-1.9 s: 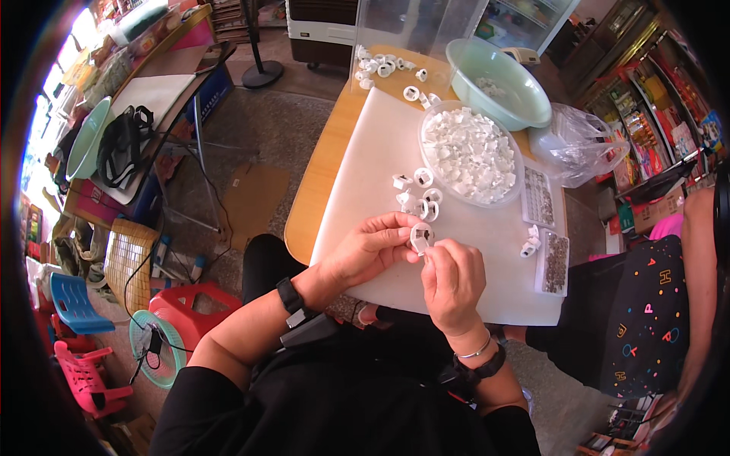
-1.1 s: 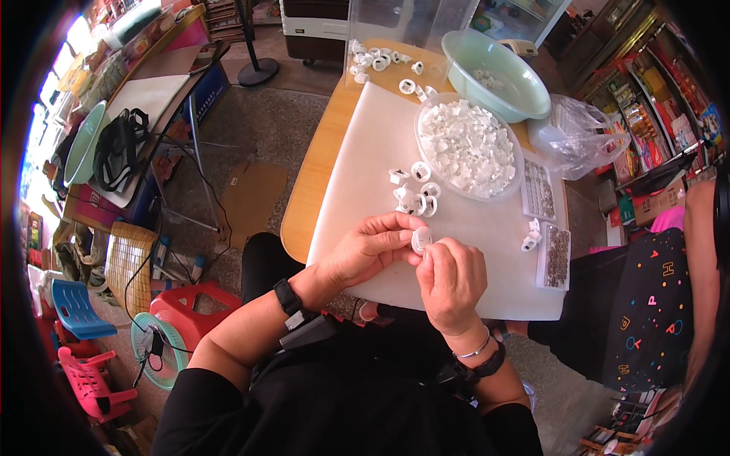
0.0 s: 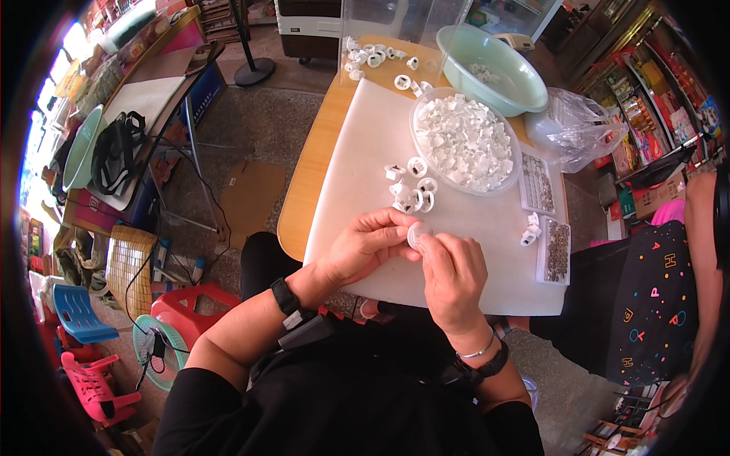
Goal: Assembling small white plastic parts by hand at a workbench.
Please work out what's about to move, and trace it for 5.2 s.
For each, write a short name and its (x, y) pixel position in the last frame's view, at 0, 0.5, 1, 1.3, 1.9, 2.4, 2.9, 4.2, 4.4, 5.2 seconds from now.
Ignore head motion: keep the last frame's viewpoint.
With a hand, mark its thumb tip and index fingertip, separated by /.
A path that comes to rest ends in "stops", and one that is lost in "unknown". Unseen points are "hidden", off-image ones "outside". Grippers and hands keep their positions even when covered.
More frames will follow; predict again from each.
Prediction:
left hand: (402, 226)/(417, 226) (403, 233)/(417, 225) (406, 236)/(419, 224) (403, 238)/(417, 225) (401, 238)/(415, 224) (405, 243)/(420, 231) (404, 241)/(420, 226) (415, 239)/(426, 232) (413, 241)/(422, 236) (412, 232)/(426, 229)

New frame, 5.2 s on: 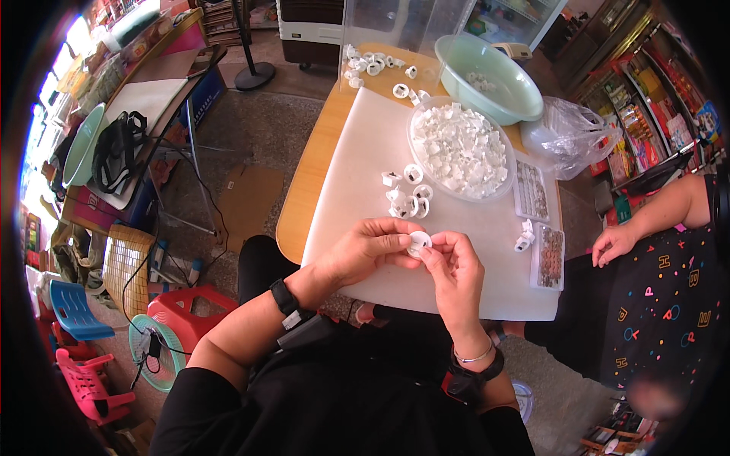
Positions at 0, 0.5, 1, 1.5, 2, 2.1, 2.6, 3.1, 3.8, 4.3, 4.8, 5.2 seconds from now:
white plastic socket ring: (419, 243) (417, 244) (416, 241) (413, 238) (427, 235) (457, 205) (507, 98) hidden hidden hidden hidden hidden
white plastic socket ring: (420, 207) (420, 207) (420, 207) (420, 207) (420, 207) (420, 207) (420, 207) (420, 207) (424, 232) (425, 244) (414, 235) (416, 235)
left hand: (408, 237)/(421, 234) (404, 237)/(420, 236) (415, 250)/(424, 239) (412, 242)/(420, 232) (407, 241)/(420, 232) (402, 244)/(415, 236) (384, 228)/(393, 231) (385, 228)/(393, 231) (410, 228)/(428, 222) (418, 239)/(431, 239) (403, 234)/(416, 225) (407, 232)/(416, 228)
right hand: (428, 248)/(432, 240) (430, 255)/(430, 246) (426, 245)/(432, 236) (425, 234)/(422, 232) (432, 232)/(435, 230) (464, 206)/(468, 202) (511, 93)/(514, 93) (430, 204)/(432, 205) (431, 242)/(436, 245) (440, 237)/(437, 236) (434, 234)/(431, 236) (540, 206)/(540, 205)

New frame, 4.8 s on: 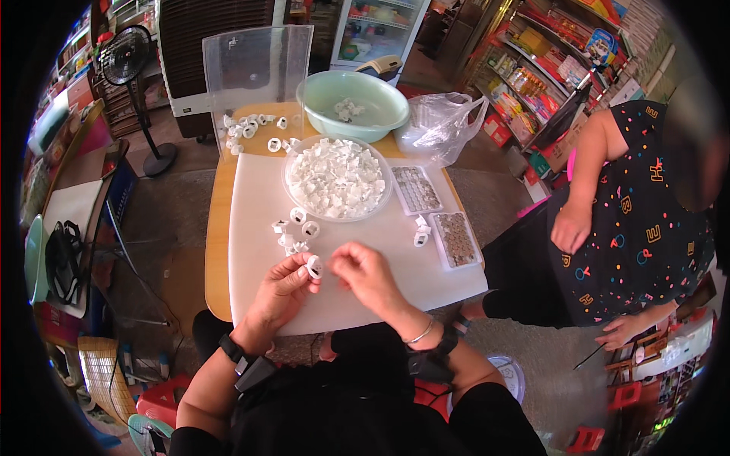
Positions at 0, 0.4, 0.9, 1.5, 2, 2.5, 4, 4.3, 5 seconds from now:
white plastic socket ring: (315, 268) (316, 267) (320, 271) (308, 277) (320, 277) stops
small metal contact clip: hidden hidden hidden (346, 270) (329, 274) (334, 272) (324, 280) stops
left hand: (305, 270)/(314, 258) (307, 267)/(314, 262) (309, 272)/(318, 264) (297, 279)/(309, 269) (307, 273)/(322, 266) (314, 275)/(328, 266) stops
right hand: (331, 261)/(332, 263) (435, 199)/(436, 198) (426, 197)/(429, 199) (351, 269)/(351, 266) (336, 273)/(336, 268) (344, 274)/(340, 267) (335, 283)/(329, 274) stops

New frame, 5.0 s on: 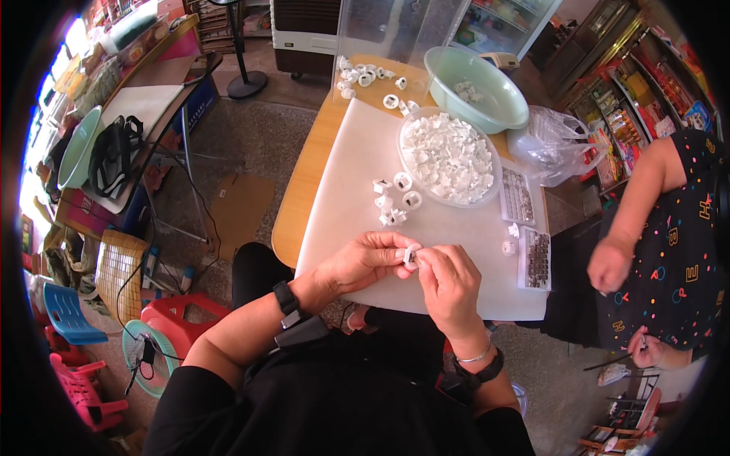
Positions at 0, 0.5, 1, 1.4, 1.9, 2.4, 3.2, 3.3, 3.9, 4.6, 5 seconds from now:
white plastic socket ring: (412, 256) (412, 262) (396, 257) (400, 250) (401, 254) (407, 254) stops
small metal contact clip: hidden hidden hidden hidden hidden (473, 249) (416, 255) stops
left hand: (402, 251)/(417, 247) (404, 255)/(420, 255) (389, 255)/(402, 249) (391, 247)/(404, 243) (394, 250)/(407, 248) (397, 249)/(411, 245) stops
right hand: (423, 259)/(426, 254) (420, 255)/(423, 249) (412, 254)/(417, 245) (531, 254)/(531, 250) (527, 257)/(528, 255) (481, 250)/(477, 243) (427, 257)/(426, 249) (427, 258)/(425, 249) (428, 257)/(424, 251) (426, 252)/(428, 247) (428, 249)/(427, 245)

